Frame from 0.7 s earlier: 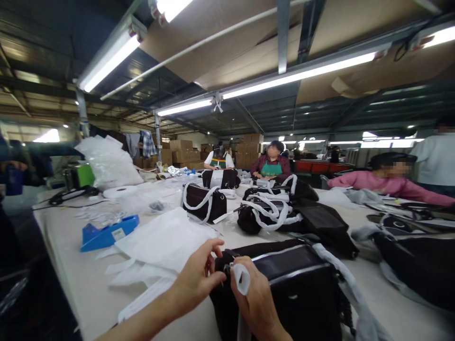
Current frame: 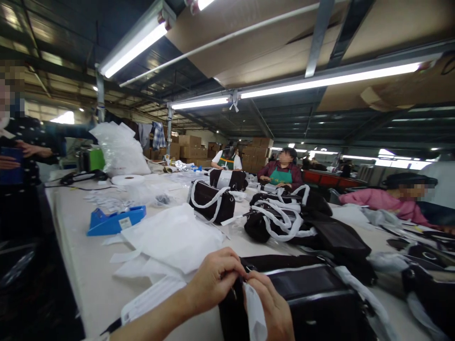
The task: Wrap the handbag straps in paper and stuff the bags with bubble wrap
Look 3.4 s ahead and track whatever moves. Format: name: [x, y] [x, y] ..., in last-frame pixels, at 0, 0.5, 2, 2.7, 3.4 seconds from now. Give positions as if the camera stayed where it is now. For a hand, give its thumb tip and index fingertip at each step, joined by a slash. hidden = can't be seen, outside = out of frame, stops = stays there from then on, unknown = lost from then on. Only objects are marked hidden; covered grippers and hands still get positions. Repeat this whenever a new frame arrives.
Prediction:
black handbag: [302, 301] [303, 305] [306, 310] stops
white wrapping paper strip: [254, 311] [244, 310] [218, 275] [220, 256] [225, 258]
left hand: [240, 271]/[251, 281] [250, 277]/[251, 281] [237, 274]/[236, 279] [239, 266]/[235, 269] [246, 267]/[244, 268]
right hand: [252, 294]/[243, 283] [251, 289]/[241, 282] [259, 277]/[246, 258] [250, 282]/[237, 282] [250, 278]/[240, 269]

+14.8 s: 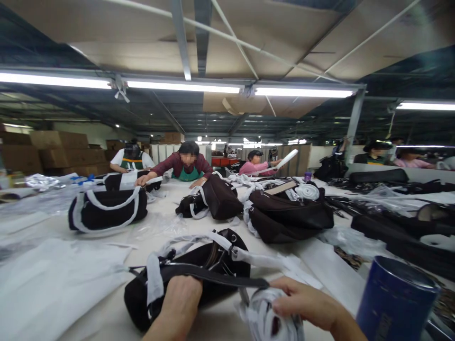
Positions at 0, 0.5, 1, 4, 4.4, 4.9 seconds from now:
black handbag: [188, 279] [187, 286] [183, 292] [301, 299] stops
coiled paper-wrapped strap: [272, 317] [255, 302] stops
left hand: [188, 288]/[198, 287] [176, 233]/[170, 212] [190, 279]/[189, 271] unknown
right hand: [271, 307]/[262, 306] [222, 281]/[210, 266] [218, 290]/[213, 281] unknown

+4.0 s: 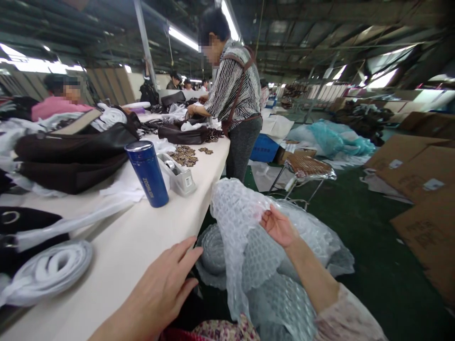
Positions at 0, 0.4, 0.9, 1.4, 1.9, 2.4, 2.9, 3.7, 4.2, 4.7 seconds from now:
bubble wrap sheet: [245, 237] [239, 235] [166, 239] [32, 275] outside [76, 318] [102, 265] [97, 266] [52, 291] outside
left hand: [189, 273]/[204, 250] [223, 247]/[231, 238] [130, 202]/[152, 206] outside outside [97, 246]/[112, 242] [30, 254]/[2, 266] [70, 222]/[110, 193] [91, 189]/[104, 198] [32, 148]/[62, 166]
right hand: [262, 205]/[264, 212] [250, 182]/[248, 179] [269, 193]/[263, 201] [218, 198]/[219, 198] [204, 190]/[220, 192] [150, 245]/[149, 234] [210, 207]/[208, 207] [192, 203]/[192, 204] [201, 254]/[211, 256] [178, 243]/[178, 180]

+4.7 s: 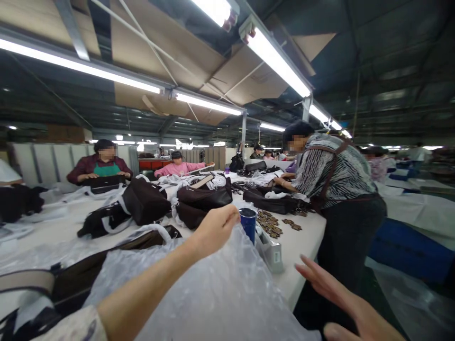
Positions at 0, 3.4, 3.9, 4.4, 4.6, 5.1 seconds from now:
black handbag: [107, 267] [111, 307] [97, 317] [80, 329] [72, 334] outside
bubble wrap sheet: [210, 298] [129, 206] [93, 274] [135, 245] [144, 243] [123, 238]
left hand: [237, 214]/[239, 223] [84, 307]/[95, 301] unknown
right hand: [297, 319]/[289, 252] [144, 196]/[143, 196] [135, 230]/[124, 240] [131, 232]/[126, 246] [138, 226]/[131, 231] [105, 241]/[107, 233]

